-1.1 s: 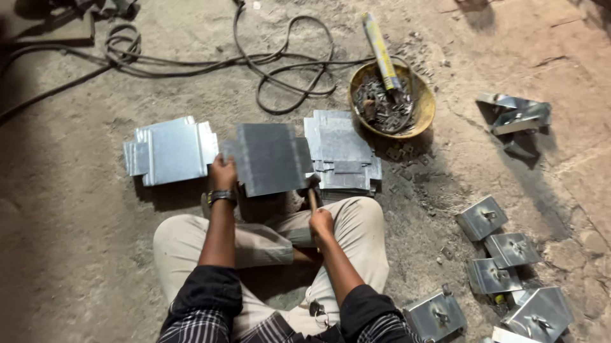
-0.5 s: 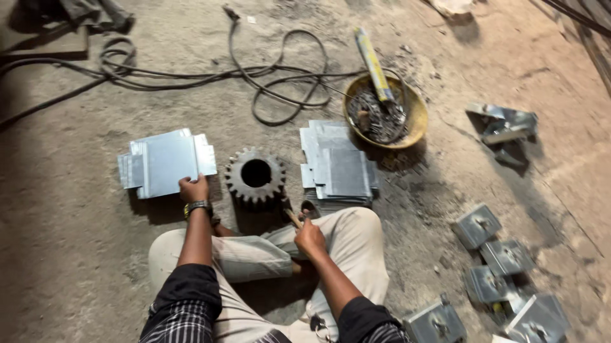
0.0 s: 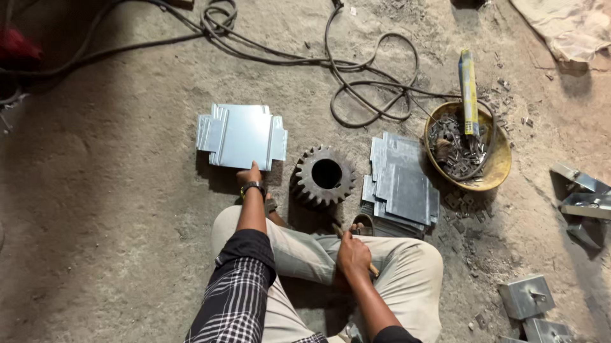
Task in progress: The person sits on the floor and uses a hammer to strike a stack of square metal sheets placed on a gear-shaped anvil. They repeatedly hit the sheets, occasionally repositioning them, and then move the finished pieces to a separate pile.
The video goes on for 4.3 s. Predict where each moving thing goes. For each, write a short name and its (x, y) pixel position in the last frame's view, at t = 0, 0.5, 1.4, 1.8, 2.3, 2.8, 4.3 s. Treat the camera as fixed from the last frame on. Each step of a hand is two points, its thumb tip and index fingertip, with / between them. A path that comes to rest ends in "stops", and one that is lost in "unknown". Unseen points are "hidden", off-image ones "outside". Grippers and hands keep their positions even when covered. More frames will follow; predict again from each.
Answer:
hammer with wooden handle: (341, 233) (346, 231) (347, 231) (346, 228) (341, 224) (357, 254) (341, 225)
shiny notched metal sheet: (243, 136) (251, 141) (250, 140) (245, 146) (245, 148) (325, 182) (314, 175)
left hand: (257, 157)/(250, 171) (262, 159)/(258, 170) (258, 160)/(261, 166) (255, 154)/(229, 168) (276, 154)/(276, 145) (359, 224)/(350, 218) (290, 178)/(273, 173)
right hand: (348, 241)/(349, 239) (352, 241)/(354, 238) (353, 243)/(356, 237) (353, 239)/(354, 234) (347, 235)/(348, 231) (338, 231)/(339, 230) (350, 234)/(355, 236)

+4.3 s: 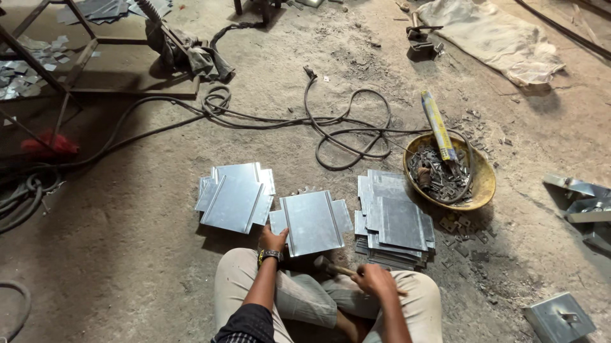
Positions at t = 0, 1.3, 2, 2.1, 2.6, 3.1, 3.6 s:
hammer with wooden handle: (342, 271) (369, 214) (351, 222) (357, 219) (352, 226) (350, 225) (346, 226)
shiny notched metal sheet: (311, 223) (321, 237) stops
left hand: (289, 228)/(273, 225) (303, 235)/(279, 226) (302, 237)/(280, 231) (301, 238)/(278, 230) (303, 233)/(278, 224) stops
right hand: (352, 279)/(358, 281) (375, 241)/(373, 235) (358, 240)/(355, 234) (366, 244)/(364, 240) (359, 245)/(361, 240) (357, 245)/(357, 242) (354, 245)/(356, 243)

